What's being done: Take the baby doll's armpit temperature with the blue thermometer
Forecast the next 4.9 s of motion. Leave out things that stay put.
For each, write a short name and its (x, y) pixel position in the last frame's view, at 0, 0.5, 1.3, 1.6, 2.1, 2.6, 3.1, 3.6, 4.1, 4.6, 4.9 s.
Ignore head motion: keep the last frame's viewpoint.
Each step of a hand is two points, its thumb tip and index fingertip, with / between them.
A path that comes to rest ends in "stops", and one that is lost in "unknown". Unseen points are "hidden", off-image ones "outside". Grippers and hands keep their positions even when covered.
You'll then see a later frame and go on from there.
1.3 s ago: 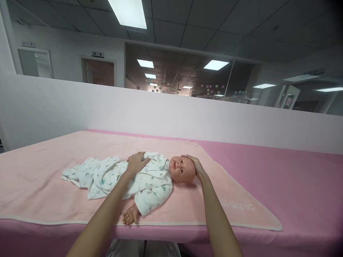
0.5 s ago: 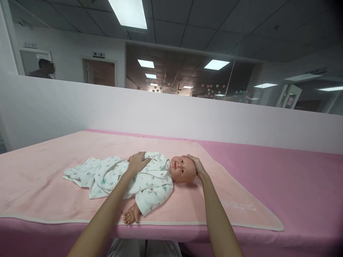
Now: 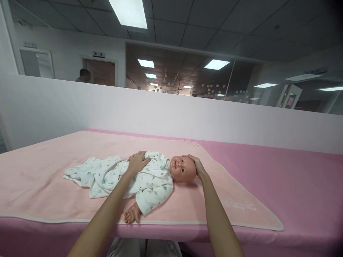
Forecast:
thermometer with blue end: hidden hidden hidden hidden hidden hidden (167, 148) (154, 155) stops
left hand: (150, 158)/(147, 153) (149, 158)/(147, 153) (159, 168)/(158, 166) (153, 155)/(153, 162) (150, 153)/(152, 158) (150, 154)/(153, 157) (156, 165)/(159, 163) (144, 150)/(148, 152) (146, 151)/(149, 151) (146, 153)/(149, 150) (146, 154)/(149, 151)
right hand: (188, 155)/(184, 155) (188, 155)/(184, 154) (197, 153)/(195, 151) (161, 165)/(160, 168) (154, 162)/(152, 162) (157, 160)/(155, 162) (181, 143)/(177, 150) (165, 154)/(161, 158) stops

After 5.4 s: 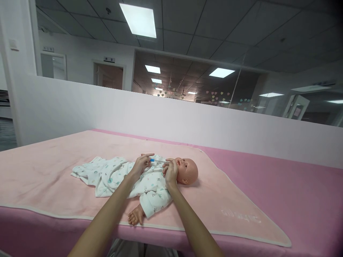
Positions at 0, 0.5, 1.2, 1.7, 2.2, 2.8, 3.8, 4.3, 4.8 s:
thermometer with blue end: (160, 161) (159, 162) (159, 162) (159, 164) (159, 164) (176, 175) (196, 201) stops
left hand: (151, 159)/(154, 155) (151, 160)/(154, 155) (150, 162)/(154, 155) (149, 165)/(154, 155) (149, 166)/(154, 156) (151, 163)/(155, 157) (164, 169)/(166, 167) stops
right hand: (170, 162)/(167, 161) (169, 163)/(167, 161) (169, 164)/(167, 161) (168, 165)/(166, 164) (169, 163)/(167, 160) (188, 180)/(187, 181) (168, 171)/(163, 167) (168, 170)/(163, 167) (168, 170)/(165, 170)

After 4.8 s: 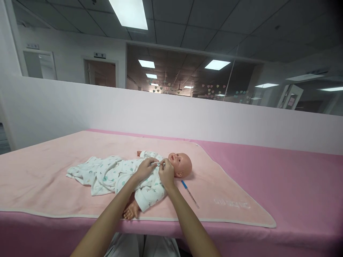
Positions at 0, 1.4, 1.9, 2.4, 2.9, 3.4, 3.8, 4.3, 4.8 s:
left hand: (158, 163)/(161, 162) (156, 168)/(160, 164) (151, 166)/(151, 163) (147, 167)/(149, 166) (146, 168)/(151, 162) (144, 168)/(150, 160) (144, 165)/(148, 164) (145, 171)/(147, 165) (134, 173)/(137, 167)
right hand: (163, 165)/(160, 165) (163, 166)/(158, 166) (155, 166)/(152, 163) (155, 163)/(153, 164) (155, 163)/(152, 164) (155, 163)/(152, 164) (155, 163)/(152, 164) (156, 165)/(152, 164) (139, 168)/(138, 167)

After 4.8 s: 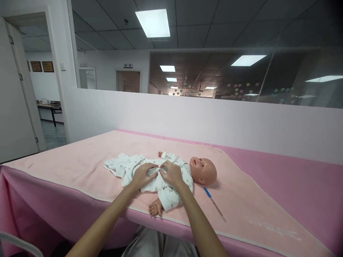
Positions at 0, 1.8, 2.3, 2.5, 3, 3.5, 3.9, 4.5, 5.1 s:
right hand: (161, 169)/(160, 168) (165, 167)/(163, 168) (166, 167)/(163, 168) (166, 167)/(163, 168) (179, 162)/(175, 162) (184, 168)/(180, 167) (184, 168)/(181, 166) stops

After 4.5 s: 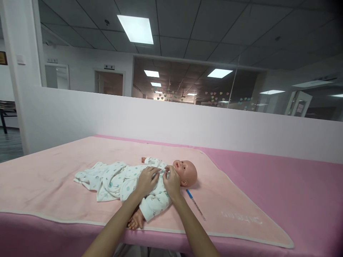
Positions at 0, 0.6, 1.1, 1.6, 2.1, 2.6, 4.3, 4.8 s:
thermometer with blue end: (195, 203) (195, 203) (195, 204) (156, 167) (151, 164) (156, 168) hidden hidden
left hand: (158, 173)/(163, 169) (161, 173)/(165, 169) (159, 173)/(164, 171) (147, 169)/(149, 161) (140, 165)/(144, 162) (144, 167)/(148, 165) unknown
right hand: (167, 173)/(164, 170) (168, 171)/(165, 168) (201, 209)/(201, 213) (167, 167)/(166, 170) (153, 160)/(153, 162) (155, 160)/(152, 165) unknown

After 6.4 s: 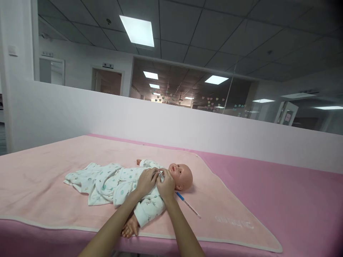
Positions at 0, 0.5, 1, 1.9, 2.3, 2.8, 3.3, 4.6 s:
left hand: (158, 173)/(160, 174) (159, 174)/(162, 172) (148, 176)/(149, 174) (147, 174)/(147, 177) (139, 168)/(140, 174) (132, 182)/(135, 181) (132, 180)/(133, 181) (132, 179)/(137, 176)
right hand: (161, 175)/(159, 171) (163, 174)/(159, 170) (164, 174)/(160, 172) (150, 177)/(148, 175) (154, 175)/(151, 174) stops

